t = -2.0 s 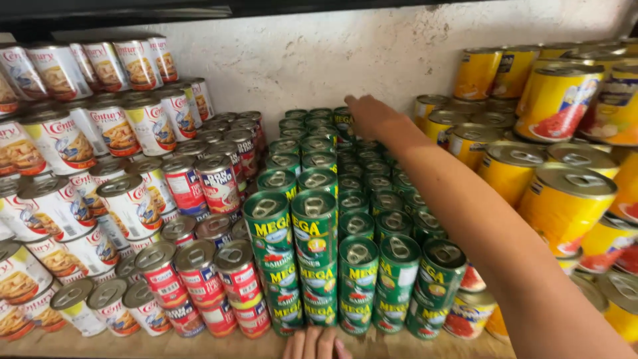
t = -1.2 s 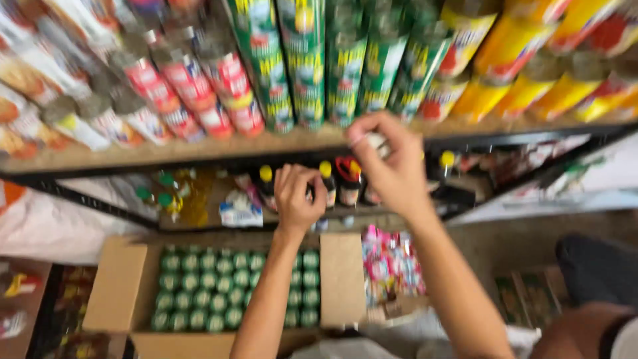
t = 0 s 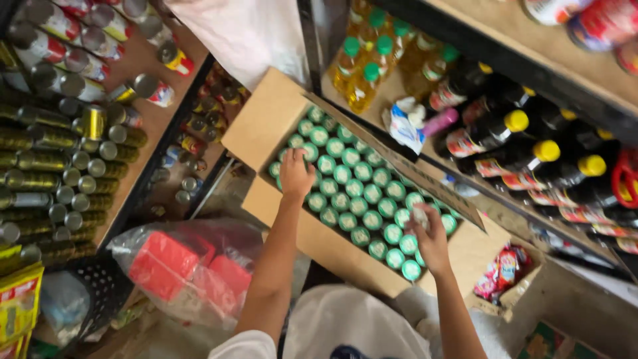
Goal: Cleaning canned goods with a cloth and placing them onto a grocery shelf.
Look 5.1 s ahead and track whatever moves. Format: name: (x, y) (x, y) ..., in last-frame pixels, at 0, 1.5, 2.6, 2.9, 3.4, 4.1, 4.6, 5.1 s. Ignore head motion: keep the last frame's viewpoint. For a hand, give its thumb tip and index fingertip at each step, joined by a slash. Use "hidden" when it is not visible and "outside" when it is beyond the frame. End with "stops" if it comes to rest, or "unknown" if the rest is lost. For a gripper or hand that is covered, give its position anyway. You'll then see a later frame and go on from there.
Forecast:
green Mega sardines can: (297, 158) (497, 264) (564, 309) (577, 289) (631, 349) (616, 312) (594, 328) (574, 319)
small white cloth: (420, 216) (554, 264) (624, 299) (574, 317) outside (613, 340) outside (619, 317)
left hand: (309, 165)/(304, 155) (474, 222)/(485, 202) (580, 276)/(559, 222) (547, 259)/(563, 272) outside (608, 273)/(631, 283) (623, 304)/(619, 270) (636, 289)/(611, 253)
right hand: (415, 223)/(415, 206) (502, 320)/(568, 257) outside/(635, 294) outside/(567, 319) outside outside/(614, 329) outside outside/(624, 303)

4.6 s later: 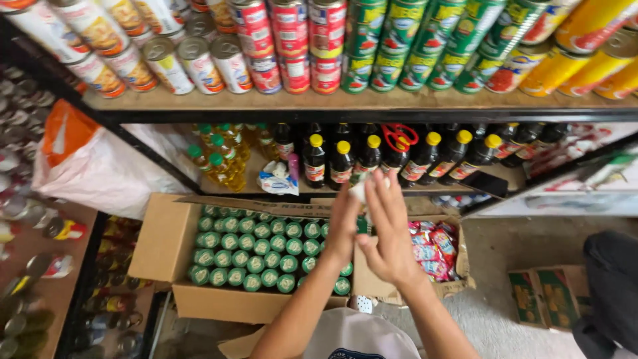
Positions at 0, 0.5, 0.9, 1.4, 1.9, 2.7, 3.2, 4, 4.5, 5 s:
green Mega sardines can: (363, 207) (347, 208) (344, 196) (338, 182) (350, 202) (343, 199) (356, 208) (338, 206) stops
small white cloth: (361, 188) (344, 188) (341, 192) (340, 210) (348, 190) (337, 212) (352, 190) (336, 188) (342, 174) (338, 199)
left hand: (366, 186)/(371, 173) (354, 173)/(361, 167) (334, 172)/(349, 167) (337, 170)/(342, 159) (354, 185)/(346, 168) (337, 186)/(327, 180) (351, 191)/(369, 181) (334, 189)/(350, 175) (343, 190)/(349, 176) (334, 190)/(346, 179)
right hand: (359, 243)/(366, 182) (343, 246)/(347, 182) (338, 258)/(342, 194) (340, 265)/(343, 208) (352, 243)/(357, 184) (339, 259)/(341, 207) (353, 236)/(362, 182) (339, 233)/(347, 180) (343, 229)/(351, 169) (335, 256)/(345, 202)

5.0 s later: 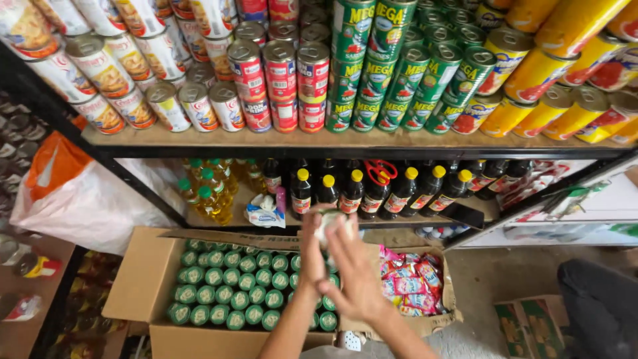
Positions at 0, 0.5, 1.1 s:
green Mega sardines can: (327, 231) (321, 220) (331, 232)
small white cloth: (326, 228) (319, 237) (338, 208)
left hand: (322, 221)/(333, 210) (311, 210)/(309, 202) (319, 220)/(342, 210)
right hand: (324, 285)/(332, 232) (318, 290)/(322, 237) (333, 254)/(340, 202)

